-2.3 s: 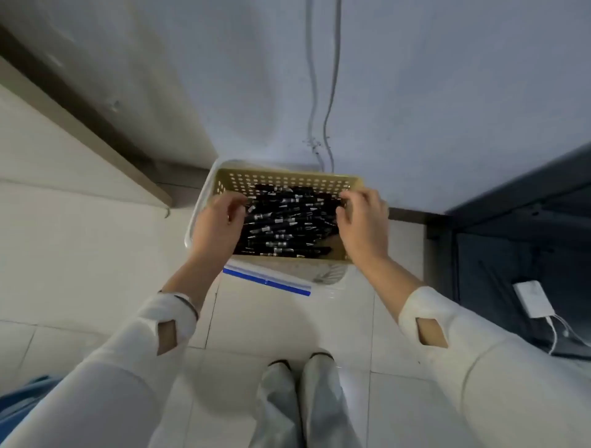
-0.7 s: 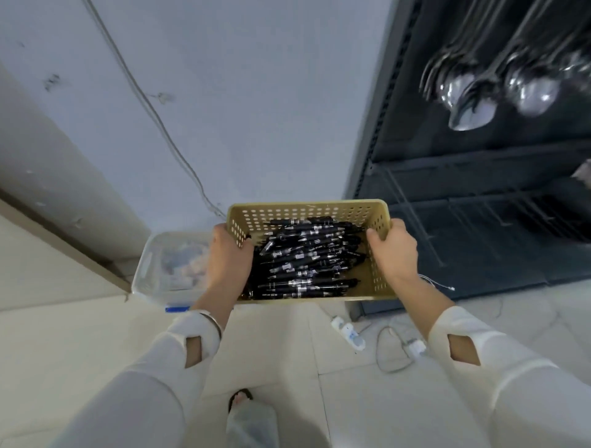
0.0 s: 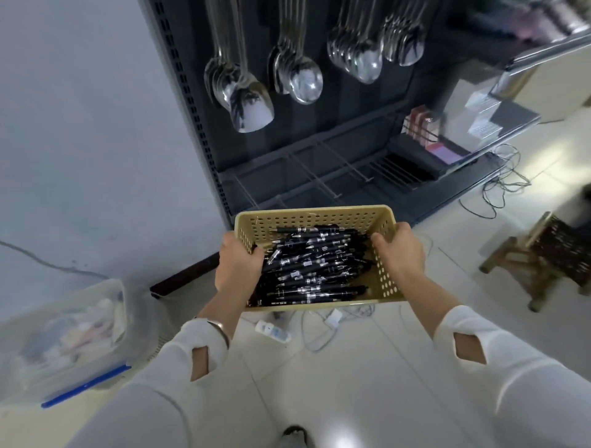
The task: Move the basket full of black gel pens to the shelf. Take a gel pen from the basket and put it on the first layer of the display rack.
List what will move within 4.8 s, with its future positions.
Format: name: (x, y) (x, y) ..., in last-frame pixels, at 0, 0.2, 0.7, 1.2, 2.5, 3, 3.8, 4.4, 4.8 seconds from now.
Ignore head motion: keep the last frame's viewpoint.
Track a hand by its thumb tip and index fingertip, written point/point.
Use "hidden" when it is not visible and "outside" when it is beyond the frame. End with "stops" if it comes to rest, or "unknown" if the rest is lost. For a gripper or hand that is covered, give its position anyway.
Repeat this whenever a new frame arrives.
yellow perforated basket of black pens: (317, 257) (364, 240) (505, 212) (558, 162) outside (584, 105) (546, 109) (513, 111) (504, 110)
left hand: (259, 244)/(239, 237) (317, 214)/(298, 205) (475, 179)/(457, 171) (540, 124)/(522, 119) (587, 81)/(574, 76) (569, 84)/(558, 80) (534, 92)/(525, 88) (506, 104)/(496, 100) (499, 105)/(490, 95)
right hand: (377, 229)/(393, 228) (434, 222)/(446, 224) outside outside outside outside (590, 95)/(590, 95) (545, 94)/(539, 92) (530, 90)/(525, 89)

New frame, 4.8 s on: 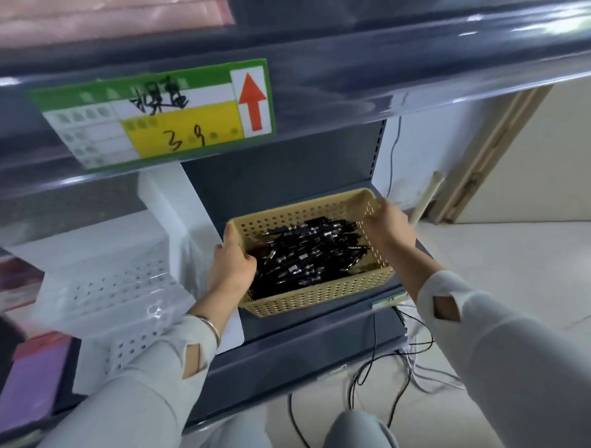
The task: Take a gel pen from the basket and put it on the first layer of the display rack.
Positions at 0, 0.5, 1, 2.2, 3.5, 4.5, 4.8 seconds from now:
yellow perforated basket of black pens: (309, 253) (311, 276) stops
left hand: (247, 255)/(232, 220) (295, 262)/(288, 235) (290, 264)/(290, 249) (270, 271)/(278, 260) (265, 267)/(266, 252) (263, 234)/(259, 249) (265, 237)/(266, 247)
right hand: (373, 216)/(374, 207) (304, 239)/(292, 236) (304, 249)/(293, 246) (299, 269)/(286, 257) (282, 260)/(281, 256) (295, 248)/(287, 239) (296, 250)/(296, 241)

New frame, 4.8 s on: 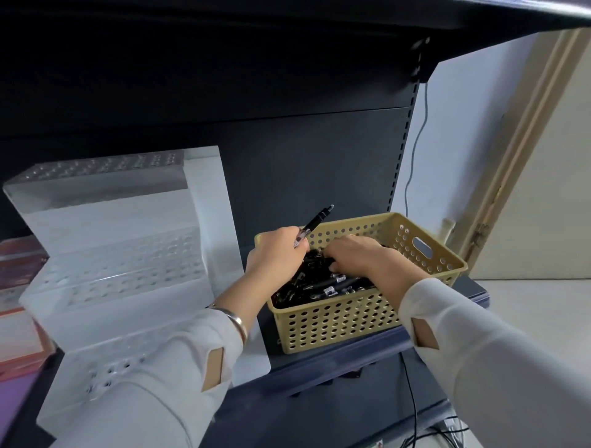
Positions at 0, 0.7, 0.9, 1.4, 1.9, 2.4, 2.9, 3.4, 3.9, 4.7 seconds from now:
black gel pen: hidden (335, 193) (326, 198) (298, 200) (193, 189) (181, 191) (180, 208) (178, 210) (173, 211) (173, 213)
black gel pen: hidden (324, 211) (315, 213) (277, 201) (131, 178) (145, 185) (149, 202) (137, 206) (138, 209) (140, 179)
black gel pen: (309, 229) (305, 207) (306, 212) (261, 205) (92, 183) (100, 186) (111, 196) (90, 195) (92, 199) (35, 177)
left hand: (304, 236)/(302, 249) (315, 213)/(312, 230) (320, 222)/(321, 223) (281, 215)/(281, 221) (140, 197)/(138, 193) (142, 196)/(149, 206) (149, 202)/(161, 208) (139, 201)/(141, 208) (139, 206)/(144, 212) (98, 189)/(113, 180)
right hand: (330, 263)/(327, 256) (324, 184)/(322, 185) (314, 187)/(313, 191) (310, 165)/(302, 176) (223, 129)/(217, 139) (186, 128)/(190, 141) (166, 159)/(187, 171) (166, 170)/(185, 176) (170, 179)/(181, 191) (148, 113)/(147, 127)

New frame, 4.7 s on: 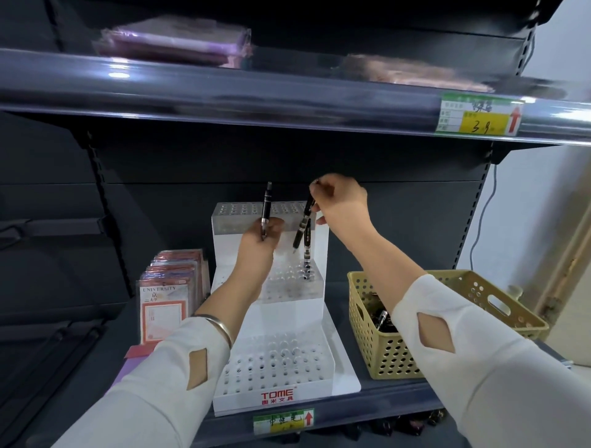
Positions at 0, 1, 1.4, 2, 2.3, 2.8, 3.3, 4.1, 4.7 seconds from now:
black gel pen: (304, 223) (298, 247) stops
black gel pen: (265, 217) (273, 227) (281, 232) (290, 236) (287, 247) stops
left hand: (274, 226)/(285, 221) (270, 227)/(280, 236) (274, 224)/(293, 231) (264, 234)/(278, 221) (274, 241)/(283, 235) (278, 249)/(282, 246) (366, 262)/(369, 255) (405, 295)/(413, 299) (390, 289)/(388, 289)
right hand: (316, 182)/(310, 190) (294, 215)/(297, 216) (287, 196)/(284, 201) (290, 200)/(290, 203) (283, 209)/(286, 214) (286, 213)/(293, 211) (414, 255)/(407, 251) (431, 310)/(420, 304) (415, 293)/(414, 293)

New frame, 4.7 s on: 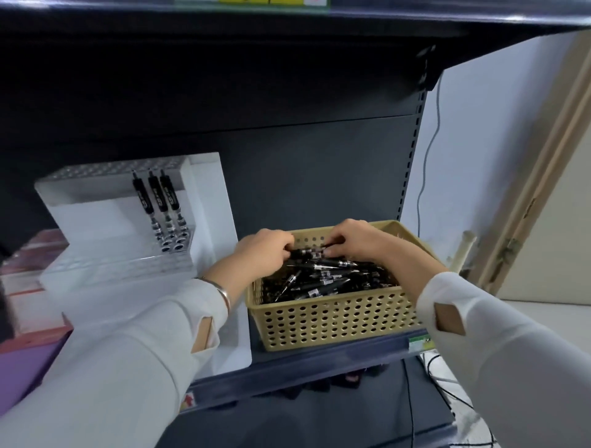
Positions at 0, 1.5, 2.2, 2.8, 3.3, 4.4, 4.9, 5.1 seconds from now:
black gel pen: hidden hidden (297, 208) (133, 187) (103, 209) (100, 220) stops
black gel pen: hidden hidden (273, 206) (73, 171) (46, 186) (61, 217) (68, 184) (38, 185)
black gel pen: hidden (308, 239) (267, 212) (85, 179) (56, 191) (57, 211) (13, 225) (5, 215)
left hand: (291, 251)/(292, 250) (310, 244)/(319, 253) (286, 222)/(286, 224) (104, 182)/(116, 190) (69, 186)/(78, 193) (76, 197)/(80, 201) (32, 196)/(26, 191) (16, 179)/(9, 177)
right hand: (320, 252)/(322, 252) (329, 276)/(323, 257) (308, 187)/(308, 190) (173, 134)/(169, 137) (102, 157)/(113, 161) (86, 151)/(85, 152) (148, 165)/(148, 163) (119, 189)/(126, 186)

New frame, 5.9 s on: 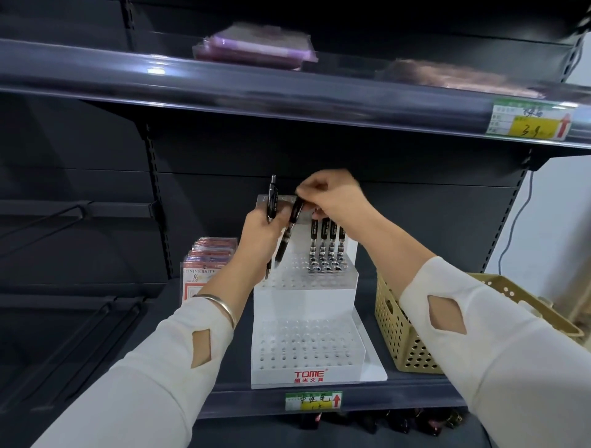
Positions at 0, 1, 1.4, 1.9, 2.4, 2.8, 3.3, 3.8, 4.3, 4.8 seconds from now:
black gel pen: (289, 229) (305, 240) (304, 239) (304, 239) (304, 239) (304, 239) (304, 239) (304, 239) (304, 239) hidden
black gel pen: (272, 217) (281, 215) (282, 231) (298, 214) (295, 238) (294, 238) (296, 237) (296, 237) (296, 237) hidden
left hand: (288, 205)/(295, 205) (281, 213)/(287, 214) (281, 217)/(289, 221) (268, 216)/(279, 211) (281, 233)/(289, 228) (292, 238)/(290, 240) (308, 238)/(306, 233) (440, 295)/(438, 292) (457, 312)/(454, 303) (459, 322)/(446, 314)
right hand: (298, 189)/(296, 191) (303, 208)/(308, 212) (308, 199)/(307, 204) (305, 175)/(302, 183) (292, 201)/(296, 206) (290, 207)/(297, 210) (338, 205)/(337, 202) (451, 281)/(449, 289) (478, 293)/(478, 302) (481, 295)/(474, 300)

